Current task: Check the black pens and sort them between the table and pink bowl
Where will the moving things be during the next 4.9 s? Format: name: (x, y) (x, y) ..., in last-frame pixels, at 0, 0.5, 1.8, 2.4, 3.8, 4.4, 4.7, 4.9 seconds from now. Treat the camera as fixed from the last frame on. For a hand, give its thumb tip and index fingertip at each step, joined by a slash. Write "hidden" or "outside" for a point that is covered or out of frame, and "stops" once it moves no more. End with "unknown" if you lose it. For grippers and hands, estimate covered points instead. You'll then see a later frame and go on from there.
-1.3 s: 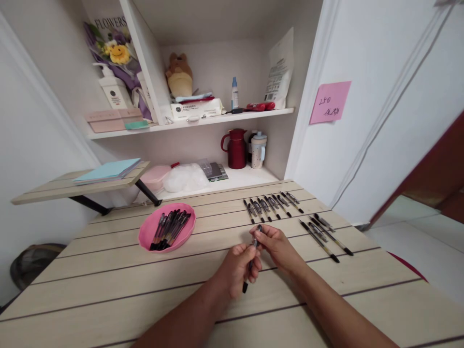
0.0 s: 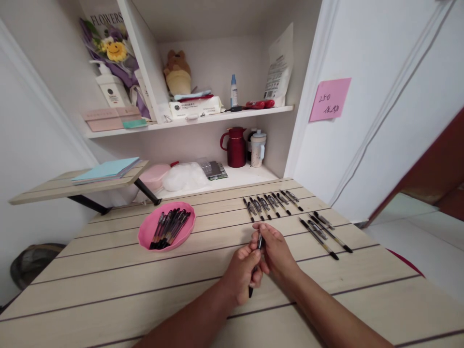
black gel pen: (255, 263) (257, 269) (257, 268) (258, 269) stops
clear and black pen cap: (260, 237) (278, 221) (303, 232) (305, 235) stops
left hand: (263, 249)/(260, 254) (262, 255)/(268, 251) (264, 255)/(270, 254) (266, 257)/(271, 259) (265, 254)/(267, 263) (263, 254)/(268, 265) stops
right hand: (261, 225)/(253, 227) (282, 212)/(276, 210) (308, 238)/(313, 241) (275, 239)/(280, 249) (270, 241)/(272, 250) (272, 244)/(266, 246) (269, 242)/(270, 248) (280, 235)/(276, 234)

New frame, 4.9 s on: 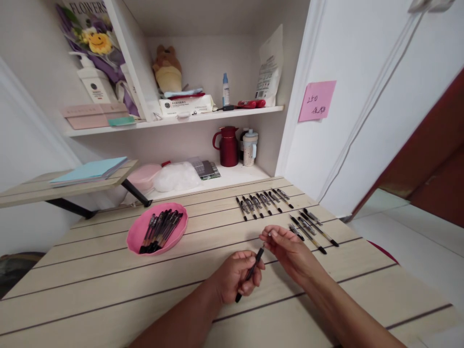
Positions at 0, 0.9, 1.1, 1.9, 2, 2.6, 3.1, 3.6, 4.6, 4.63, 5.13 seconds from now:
black gel pen: (251, 272) (246, 267) (246, 267) (247, 266) (247, 266) (248, 266) (248, 268) (249, 269) (252, 249) (255, 250) (296, 239)
clear and black pen cap: (297, 232) hidden hidden (283, 229) (288, 226) (292, 229) stops
left hand: (256, 257)/(262, 266) (257, 258)/(255, 260) (258, 260)/(255, 262) (258, 260)/(256, 262) (258, 260)/(256, 262) (260, 261)/(256, 263) (260, 260)/(260, 265) (261, 262)/(262, 266) (249, 248)/(252, 242) (248, 248)/(252, 240) (253, 254)/(259, 250)
right hand: (272, 233)/(268, 232) (294, 225)/(294, 225) (291, 234)/(286, 233) (289, 237)/(290, 238) (292, 234)/(294, 236) (285, 237)/(288, 244) (267, 256)/(270, 259) (305, 242)/(304, 242) (266, 268)/(268, 277) (269, 265)/(271, 275) (301, 248)/(306, 256)

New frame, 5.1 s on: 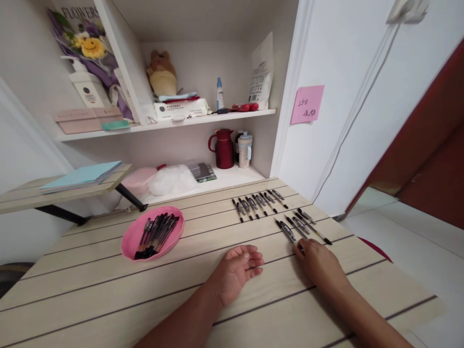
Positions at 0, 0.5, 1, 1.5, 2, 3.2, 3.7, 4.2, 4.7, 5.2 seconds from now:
black gel pen: hidden hidden hidden hidden (164, 214) (235, 254) (240, 258) stops
clear and black pen cap: hidden hidden hidden hidden (172, 203) (236, 238) (240, 243) stops
left hand: (249, 255)/(255, 251) (249, 256)/(255, 252) (243, 247)/(246, 243) (159, 235)/(155, 231) (175, 222)/(179, 226) (241, 253)/(240, 257) (245, 257)/(245, 258) (248, 258)/(248, 258) (244, 260)/(244, 263) (245, 254)/(244, 253)
right hand: (296, 248)/(301, 255) (299, 248)/(303, 254) (277, 263)/(278, 268) (243, 266)/(243, 269) (239, 258)/(244, 269) (238, 229)/(234, 233) (240, 228)/(238, 230) (243, 228)/(240, 234) (247, 227)/(244, 237) (239, 230)/(237, 240)

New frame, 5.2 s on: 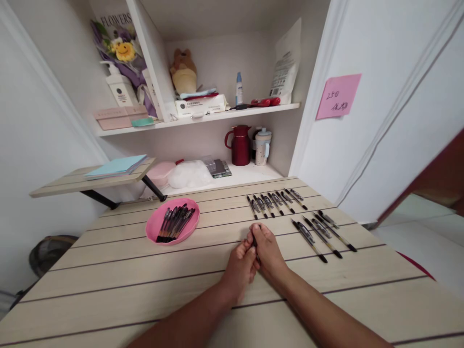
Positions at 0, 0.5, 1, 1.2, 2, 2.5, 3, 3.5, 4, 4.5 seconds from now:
black gel pen: (254, 251) (252, 259) (254, 264) stops
clear and black pen cap: (255, 237) (258, 234) (272, 217) (294, 218) (291, 233) stops
left hand: (259, 248)/(258, 247) (258, 250)/(263, 250) (259, 252)/(266, 251) (259, 253)/(267, 253) (261, 255)/(269, 258) (262, 255)/(269, 259) (263, 256)/(263, 262) (259, 252)/(263, 260) stops
right hand: (254, 225)/(251, 234) (262, 217)/(256, 221) (270, 219)/(269, 216) (288, 224)/(288, 217) (304, 222)/(306, 226) (294, 236)/(298, 239) (261, 238)/(267, 246) (262, 235)/(263, 243) (265, 234)/(261, 239) (264, 235)/(259, 241)

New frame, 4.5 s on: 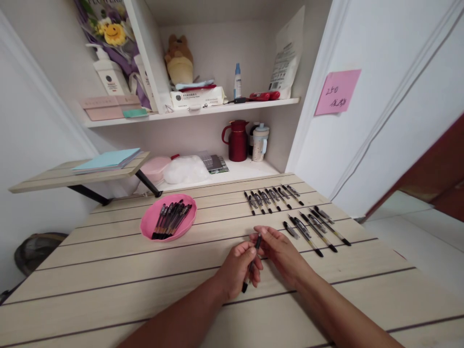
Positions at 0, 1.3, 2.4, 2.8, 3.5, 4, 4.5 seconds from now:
black gel pen: (252, 263) (254, 263) (266, 255) (291, 241) (296, 243) stops
left hand: (257, 248)/(260, 253) (259, 250)/(264, 257) (267, 245)/(266, 245) (278, 240)/(276, 237) (278, 244)/(276, 241) stops
right hand: (262, 231)/(258, 237) (313, 244)/(310, 243) (281, 268)/(285, 277) (302, 255)/(301, 261) (303, 251)/(306, 261) (305, 252)/(308, 261) (311, 252)/(305, 249)

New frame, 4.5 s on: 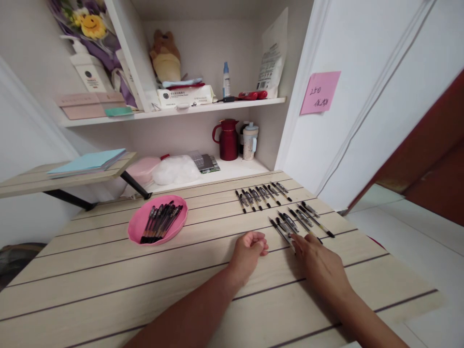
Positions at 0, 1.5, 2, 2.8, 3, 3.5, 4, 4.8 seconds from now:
black gel pen: hidden hidden hidden hidden hidden hidden (198, 221) (239, 247)
clear and black pen cap: hidden hidden hidden hidden hidden hidden (207, 203) (247, 224)
left hand: (267, 243)/(266, 239) (286, 251)/(286, 238) (282, 251)/(283, 240) (256, 264)/(260, 252) (234, 255)/(240, 242) (162, 225)/(160, 220) (199, 225)/(197, 223) (248, 238)/(251, 232)
right hand: (298, 247)/(293, 244) (294, 235)/(300, 242) (298, 247)/(303, 254) (289, 242)/(296, 248) (293, 244)/(300, 249) (247, 257)/(249, 259) (228, 226)/(227, 235) (245, 214)/(243, 220)

